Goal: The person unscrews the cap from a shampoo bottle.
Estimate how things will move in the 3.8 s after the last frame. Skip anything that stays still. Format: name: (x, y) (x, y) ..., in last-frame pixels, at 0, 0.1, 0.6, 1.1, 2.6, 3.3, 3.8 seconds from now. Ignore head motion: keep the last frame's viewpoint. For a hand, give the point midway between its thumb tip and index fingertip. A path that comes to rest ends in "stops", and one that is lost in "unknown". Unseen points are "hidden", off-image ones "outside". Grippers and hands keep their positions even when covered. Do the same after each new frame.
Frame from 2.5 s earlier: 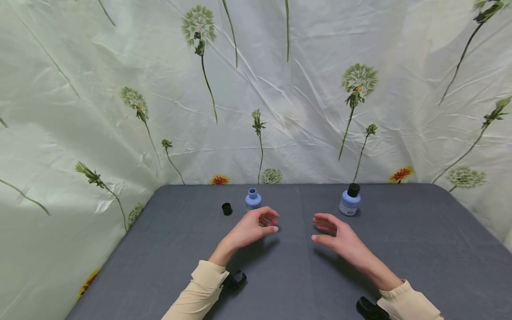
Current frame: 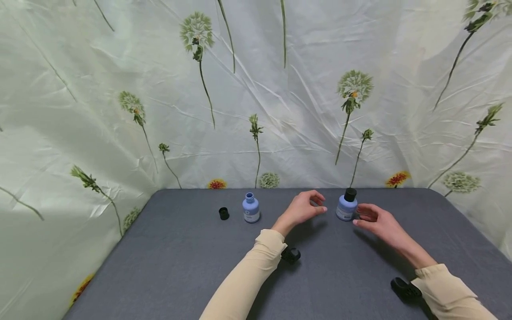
light blue shampoo bottle: (346, 209) (346, 209) (346, 209) (347, 208) (344, 209) (339, 209) (330, 209)
black bottle cap: (350, 194) (350, 194) (350, 194) (350, 194) (347, 194) (341, 193) (333, 193)
left hand: (325, 206) (326, 205) (334, 198) (340, 196) (346, 195) (340, 194) (332, 194)
right hand: (355, 214) (354, 214) (352, 211) (348, 209) (343, 207) (337, 207) (329, 207)

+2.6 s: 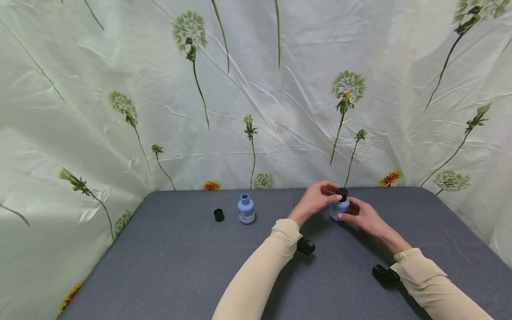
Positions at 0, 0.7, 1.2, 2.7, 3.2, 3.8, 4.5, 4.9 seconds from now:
light blue shampoo bottle: (339, 209) (334, 209) (326, 209) (298, 212) (291, 217) (289, 231) (289, 247) (291, 250)
black bottle cap: (342, 194) (336, 193) (328, 193) (299, 196) (292, 201) (289, 212) (287, 230) (289, 233)
left hand: (340, 194) (335, 194) (327, 194) (297, 196) (289, 202) (287, 214) (284, 231) (289, 228)
right hand: (338, 207) (332, 206) (324, 207) (294, 211) (287, 216) (286, 229) (285, 245) (286, 247)

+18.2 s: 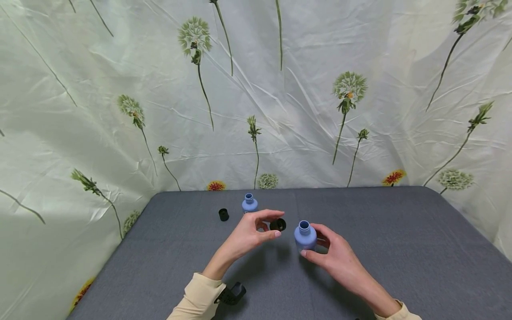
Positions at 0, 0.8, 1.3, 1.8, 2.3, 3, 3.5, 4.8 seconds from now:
light blue shampoo bottle: (305, 237) (308, 237) (308, 237) (311, 233) (320, 229) (330, 221) (333, 215) (342, 208)
black bottle cap: (278, 225) (275, 226) (273, 227) (274, 227) (278, 224) (286, 217) (293, 213) (312, 210)
left hand: (281, 225) (278, 229) (275, 230) (277, 230) (279, 228) (288, 220) (295, 216) (313, 212)
right hand: (301, 240) (302, 238) (303, 238) (307, 234) (316, 229) (327, 223) (331, 216) (341, 208)

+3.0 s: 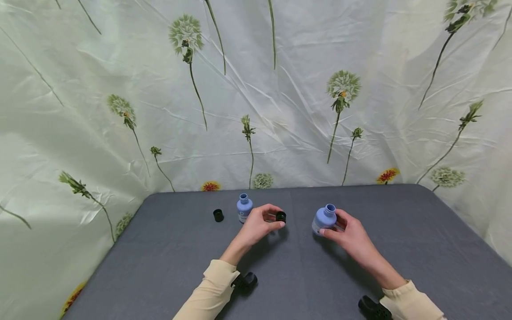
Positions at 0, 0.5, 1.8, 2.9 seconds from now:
light blue shampoo bottle: (325, 220) (328, 214) (337, 207) (337, 205)
black bottle cap: (281, 217) (288, 213) (307, 209) (309, 211)
left hand: (283, 220) (290, 216) (308, 211) (310, 213)
right hand: (321, 222) (326, 215) (335, 207) (335, 206)

